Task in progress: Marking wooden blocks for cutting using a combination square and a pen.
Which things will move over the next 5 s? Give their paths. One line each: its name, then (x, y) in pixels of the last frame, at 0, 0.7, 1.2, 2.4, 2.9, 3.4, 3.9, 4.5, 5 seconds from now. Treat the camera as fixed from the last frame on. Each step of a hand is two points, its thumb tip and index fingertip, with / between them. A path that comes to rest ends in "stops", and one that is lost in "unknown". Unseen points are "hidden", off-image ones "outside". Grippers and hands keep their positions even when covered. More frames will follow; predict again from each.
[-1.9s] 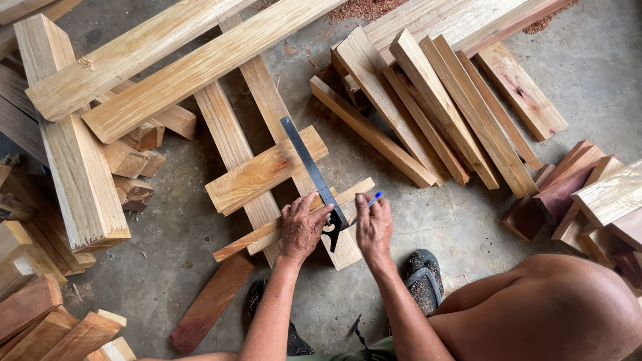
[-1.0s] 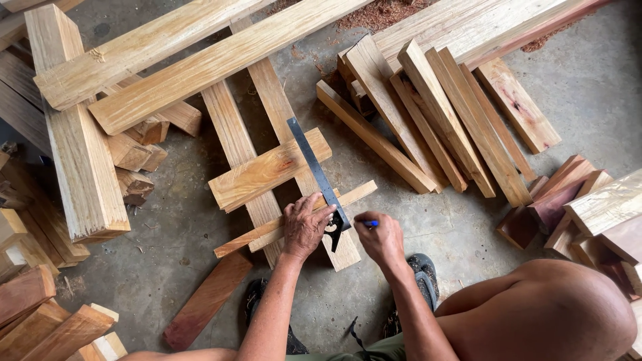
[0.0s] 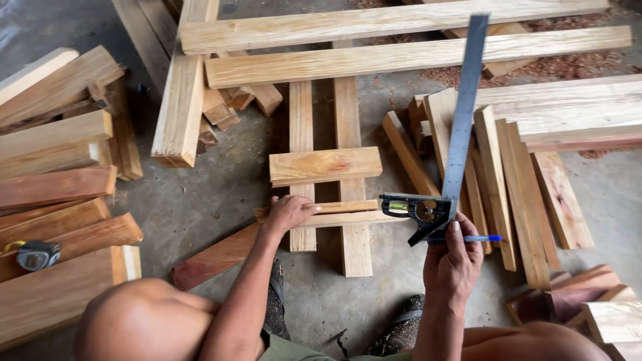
combination square: (451, 186) (497, 197) (485, 191) (485, 187) (496, 183) (510, 187) (506, 194) (491, 205) (442, 202)
blue ballpoint pen: (466, 239) (498, 261) (491, 254) (487, 247) (493, 249) (504, 256) (505, 260) (495, 266) (452, 252)
pale wooden block with dark stain: (346, 219) (346, 219) (346, 219) (350, 223) (341, 155) (338, 166) (338, 205) (337, 214) (356, 229)
orange-brown wooden block: (319, 209) (319, 209) (284, 180) (364, 157) (364, 157) (379, 166) (384, 214) (387, 228) (387, 228)
left hand: (317, 210)/(313, 204) (306, 210)/(308, 194) (265, 186)/(263, 177) (348, 233)/(342, 212) (339, 183)/(338, 147) (355, 166)/(336, 157) (360, 207)/(342, 194) (329, 242)/(332, 198) (338, 205)/(328, 189)
right hand: (456, 223)/(454, 212) (487, 245)/(485, 228) (479, 239)/(475, 221) (476, 233)/(475, 217) (482, 234)/(480, 219) (496, 242)/(494, 226) (495, 243)/(491, 228) (485, 250)/(484, 235) (445, 239)/(443, 228)

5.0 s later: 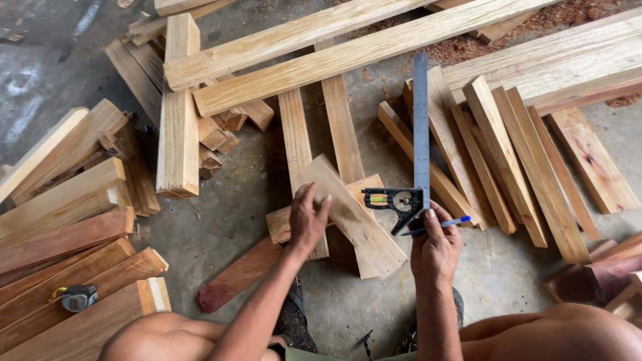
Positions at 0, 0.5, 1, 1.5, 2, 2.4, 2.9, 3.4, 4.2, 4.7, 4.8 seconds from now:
combination square: (421, 175) (423, 191) (400, 188) (368, 198) (358, 192) (358, 192) (364, 197) (367, 202) (338, 191) (333, 192) (332, 192)
blue ballpoint pen: (441, 225) (444, 231) (435, 228) (399, 225) (414, 216) (346, 231) (390, 219) (390, 223) (365, 224) (358, 224) (359, 223)
pale wooden block with dark stain: (349, 218) (349, 217) (303, 204) (282, 196) (297, 184) (312, 178) (308, 200) (315, 205) (338, 195) (345, 194) (346, 194)
left hand: (327, 196)/(316, 183) (346, 230)/(343, 238) (296, 213)/(309, 202) (292, 200)/(321, 191) (297, 198)/(301, 187) (313, 200)/(313, 192) (300, 202)/(307, 198) (311, 208)/(315, 192) (316, 201)/(312, 185) (342, 221)/(334, 195) (341, 218)/(335, 195)
right hand: (432, 212)/(430, 201) (434, 219)/(430, 213) (421, 220)/(417, 214) (388, 219)/(385, 216) (411, 204)/(399, 203) (339, 227)/(338, 220) (376, 222)/(389, 215) (383, 223)/(382, 219) (358, 224)/(354, 218) (353, 221)/(349, 218) (353, 221)/(350, 218)

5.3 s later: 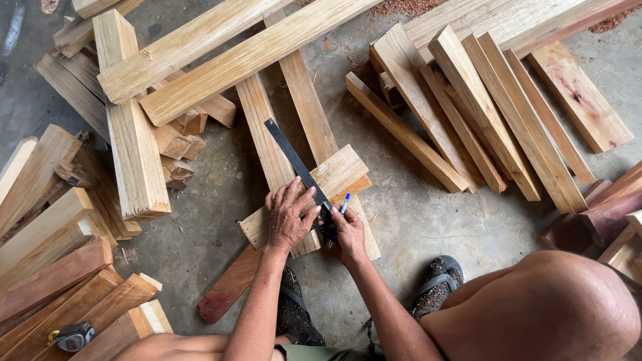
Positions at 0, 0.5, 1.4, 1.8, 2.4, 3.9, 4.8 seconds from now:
blue ballpoint pen: (342, 209) (343, 207) (342, 208) (352, 183) (323, 173) (352, 205) (355, 204)
right hand: (334, 209)/(330, 207) (334, 207)/(331, 207) (336, 205)/(333, 207) (349, 176)/(346, 178) (318, 177)/(315, 170) (341, 199)/(337, 199) (342, 197)/(339, 197)

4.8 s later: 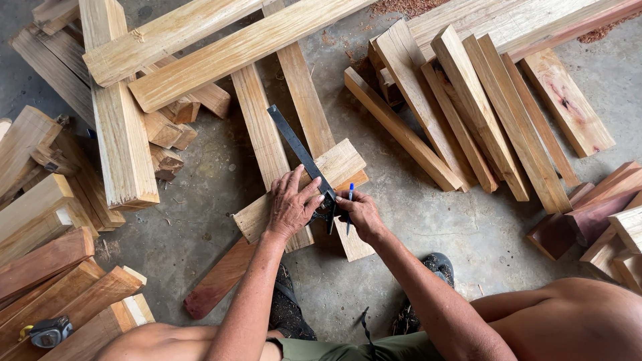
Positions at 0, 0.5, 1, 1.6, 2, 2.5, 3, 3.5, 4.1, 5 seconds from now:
combination square: (313, 172) (312, 170) (311, 169) (311, 168) (311, 169) (334, 166) (318, 156) (245, 212) (272, 223) (263, 203)
blue ballpoint pen: (350, 204) (350, 204) (347, 163) (333, 167) (355, 189) (370, 184) (361, 178) (282, 222) (311, 230) (319, 226)
pale wooden block with dark stain: (300, 191) (300, 189) (297, 192) (296, 191) (299, 190) (302, 189) (302, 202) (306, 211) (314, 196) (318, 199)
left hand: (321, 198)/(319, 179) (322, 197)/(320, 179) (323, 197)/(320, 180) (323, 197)/(321, 179) (324, 196)/(320, 179) (307, 200)/(289, 170) (305, 211)/(283, 176) (252, 208)/(260, 196) (276, 228)/(273, 231) (313, 225)/(305, 196)
right hand: (338, 197)/(334, 197) (339, 197)/(334, 196) (338, 160)/(339, 158) (325, 172)/(318, 165) (348, 196)/(348, 194) (357, 181)/(352, 181) (342, 174)/(337, 168) (283, 237)/(275, 204) (313, 244)/(306, 224) (316, 238)/(306, 216)

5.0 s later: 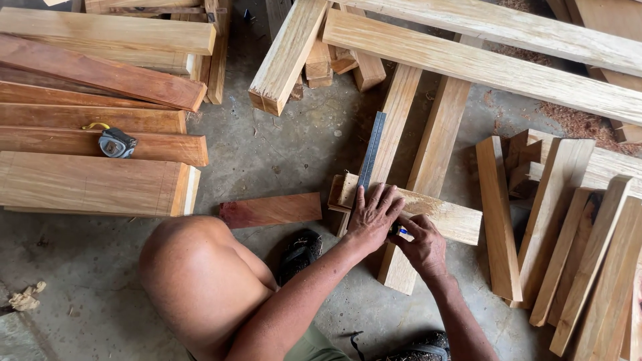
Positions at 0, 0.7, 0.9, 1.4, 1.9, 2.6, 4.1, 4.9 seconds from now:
combination square: (366, 175) (367, 175) (367, 175) (368, 175) (368, 175) (369, 176) (377, 147) (365, 174)
blue ballpoint pen: (401, 231) (402, 232) (402, 232) (402, 233) (402, 232) (404, 231) (360, 165) (410, 217)
left hand: (387, 224)/(403, 198) (389, 224)/(404, 198) (388, 226)/(404, 199) (387, 225)/(405, 200) (388, 225)/(405, 199) (387, 221)/(406, 200) (393, 212)/(407, 193) (381, 216)/(397, 194)
right hand: (390, 237)/(397, 215) (391, 238)/(397, 215) (391, 238)/(397, 215) (391, 239)/(396, 215) (392, 238)/(397, 215) (392, 236)/(399, 215) (356, 163)/(356, 162) (401, 222)/(400, 212)

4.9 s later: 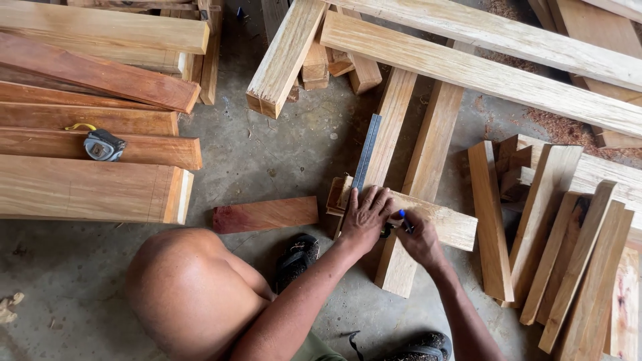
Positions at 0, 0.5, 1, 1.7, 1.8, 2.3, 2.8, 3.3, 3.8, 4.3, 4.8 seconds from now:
combination square: (360, 176) (358, 177) (358, 178) (359, 178) (360, 175) (354, 180) (361, 177) (362, 174) (411, 177) (531, 238) (570, 258)
blue ballpoint pen: (404, 220) (389, 227) (388, 228) (394, 180) (373, 174) (352, 164) (360, 151) (329, 217) (431, 243) (521, 299) (557, 318)
pale wooden block with dark stain: (409, 214) (411, 215) (409, 215) (409, 214) (413, 214) (411, 214) (413, 214) (412, 212) (409, 216) (417, 231) (477, 181)
left hand: (376, 219)/(391, 197) (376, 216)/(388, 195) (378, 217)/(388, 195) (379, 216)/(389, 195) (378, 220)/(385, 206) (379, 221)/(390, 200) (382, 220)/(393, 196) (390, 217)/(390, 196) (426, 193)/(412, 172) (432, 252)/(438, 196) (447, 219)/(445, 167)
right hand: (396, 225)/(395, 215) (381, 236)/(386, 217) (380, 236)/(384, 219) (390, 176)/(383, 178) (368, 166)/(364, 170) (343, 172)/(351, 167) (352, 155)/(356, 148) (341, 211)/(334, 208) (432, 228)/(418, 221) (524, 277)/(518, 260) (560, 294)/(559, 270)

